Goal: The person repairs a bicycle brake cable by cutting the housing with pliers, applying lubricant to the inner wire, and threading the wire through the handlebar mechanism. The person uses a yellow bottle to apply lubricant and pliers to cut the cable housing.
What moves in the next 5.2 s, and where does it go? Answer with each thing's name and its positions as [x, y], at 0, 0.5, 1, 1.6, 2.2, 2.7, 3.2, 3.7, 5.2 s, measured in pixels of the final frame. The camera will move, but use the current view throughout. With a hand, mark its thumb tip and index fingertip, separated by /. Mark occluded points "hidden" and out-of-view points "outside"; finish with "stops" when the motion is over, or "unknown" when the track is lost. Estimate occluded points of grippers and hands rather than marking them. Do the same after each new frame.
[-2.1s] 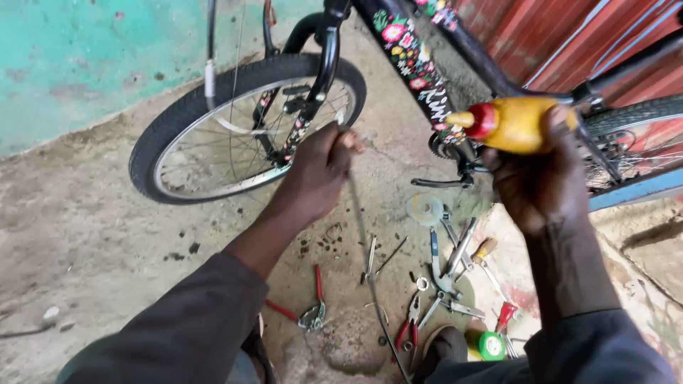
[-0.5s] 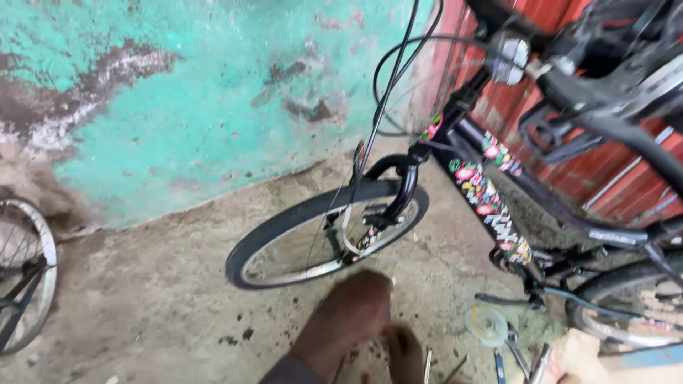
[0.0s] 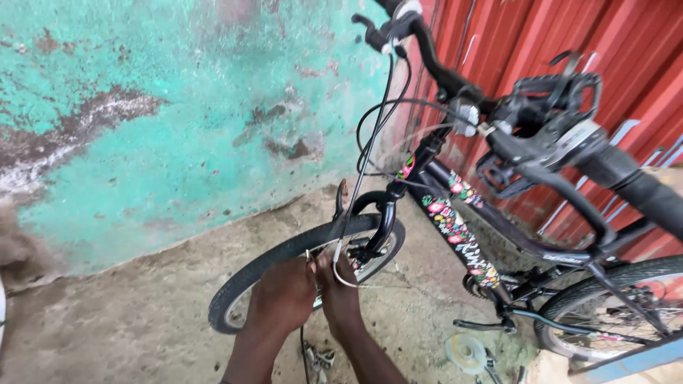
black cable housing: [304, 352] hidden hidden [375, 346] outside [453, 366] [455, 363] [457, 364] [435, 331]
thin silver inner brake wire: [357, 286] [413, 253] [374, 227] [436, 296] [503, 250] [588, 287] [571, 294] [565, 295] [555, 317]
left hand: [309, 272]/[304, 286] [407, 320]/[399, 328] [405, 294]/[395, 316] [362, 270]/[357, 289] [447, 333]/[428, 348] [455, 367]/[443, 371] [455, 371]/[441, 375] [459, 370]/[445, 380] [423, 339]/[429, 336]
right hand: [322, 266]/[317, 271] [438, 335]/[432, 340] [500, 341]/[497, 344] [650, 342]/[637, 335] [607, 297]/[598, 285] [577, 313]/[571, 299] [558, 320]/[553, 307] [554, 319]/[549, 305] [526, 321]/[525, 323]

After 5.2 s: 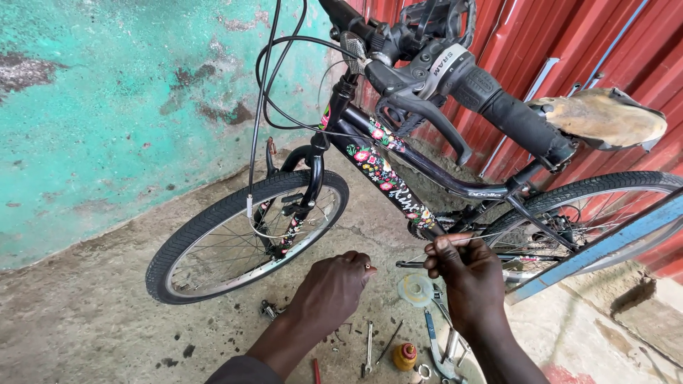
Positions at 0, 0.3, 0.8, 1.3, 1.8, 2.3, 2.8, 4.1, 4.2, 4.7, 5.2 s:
black cable housing: [368, 268] [378, 273] [380, 276] [380, 278] [378, 275] [376, 270] [378, 276] [374, 288] [372, 282] [262, 297] [262, 273]
thin silver inner brake wire: [470, 239] [465, 241] [460, 241] [457, 246] [447, 248] [448, 234] [452, 229] [422, 226] [428, 228] [441, 201] [443, 175]
left hand: [357, 276]/[363, 273] [362, 282]/[372, 279] [367, 288]/[378, 287] [369, 287]/[374, 291] [371, 289]/[367, 293] [364, 287]/[369, 291] [373, 288]/[373, 294] [378, 293]/[363, 309] [375, 292]/[364, 306] [366, 278]/[363, 282] [359, 271]/[361, 282]
right hand: [441, 245]/[441, 246] [414, 255]/[423, 250] [405, 258]/[413, 257] [397, 267]/[406, 265] [397, 267]/[395, 267] [411, 252]/[405, 254] [417, 244]/[412, 250] [400, 248]/[386, 260] [405, 246]/[390, 257] [380, 282]/[388, 265] [401, 271]/[405, 276]

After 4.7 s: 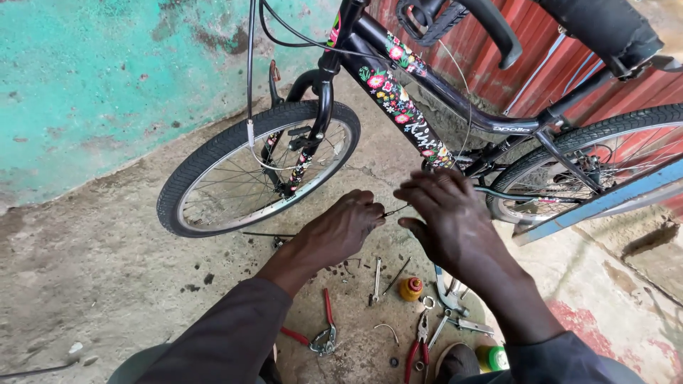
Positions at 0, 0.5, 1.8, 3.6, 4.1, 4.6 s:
black cable housing: [272, 235] [272, 210] [271, 212] hidden hidden [337, 234]
thin silver inner brake wire: [467, 133] [472, 104] [414, 148] hidden hidden [114, 80]
left hand: [380, 218]/[375, 222] [372, 210]/[375, 221] [359, 231]/[375, 228] unknown
right hand: [395, 220]/[405, 204] [417, 210]/[421, 216] [399, 227]/[400, 238] unknown

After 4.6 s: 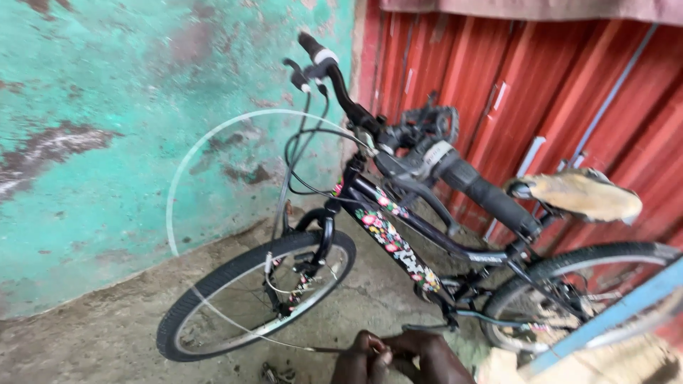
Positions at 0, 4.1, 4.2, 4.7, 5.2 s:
black cable housing: [333, 350] [299, 149] [309, 174] [310, 190] [320, 186]
thin silver inner brake wire: [171, 208] [345, 199] [356, 223] [362, 280] [380, 275]
left hand: [384, 355]/[379, 350] [307, 186]/[316, 212] [307, 217]/[308, 234] [335, 256]/[348, 269] [363, 259]/[374, 266]
right hand: [393, 364]/[381, 349] [592, 301]/[596, 307] [578, 309]/[584, 315] [527, 274]/[567, 279] [392, 287]/[385, 289]

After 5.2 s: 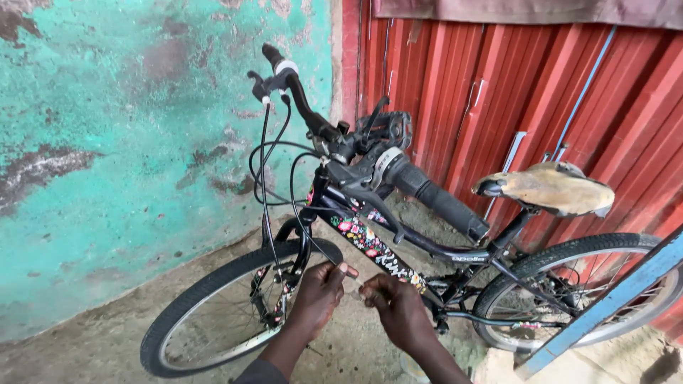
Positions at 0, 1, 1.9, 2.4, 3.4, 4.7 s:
black cable housing: [292, 197] [284, 201] [269, 192] [260, 204] [276, 197] [276, 197]
thin silver inner brake wire: [360, 284] [361, 292] [354, 297] [361, 317] [359, 347] [341, 338]
left hand: [344, 268]/[355, 275] [355, 279]/[357, 282] [316, 259]/[318, 269] [277, 276]/[280, 280] [325, 325]/[328, 315] [310, 310]/[311, 295]
right hand: [371, 296]/[364, 297] [369, 298]/[368, 309] [394, 343]/[390, 343] [483, 376]/[480, 377] outside [374, 372]/[372, 373]

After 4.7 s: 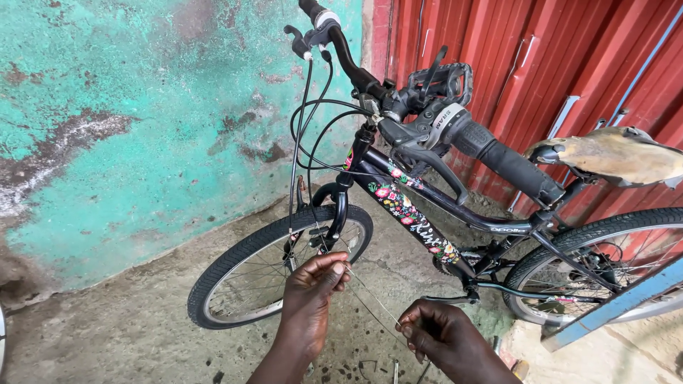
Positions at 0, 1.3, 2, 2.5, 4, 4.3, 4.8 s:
thin silver inner brake wire: [374, 299] [392, 322] [391, 319] [391, 322] [405, 321] stops
left hand: [344, 270]/[344, 257] [388, 307]/[382, 301] [388, 312]/[382, 305] [388, 316]/[384, 307] [399, 329]/[393, 321] stops
right hand: [406, 333]/[404, 334] [396, 331]/[397, 333] [396, 330]/[398, 333] [396, 330]/[396, 332] [397, 331]/[394, 322] stops

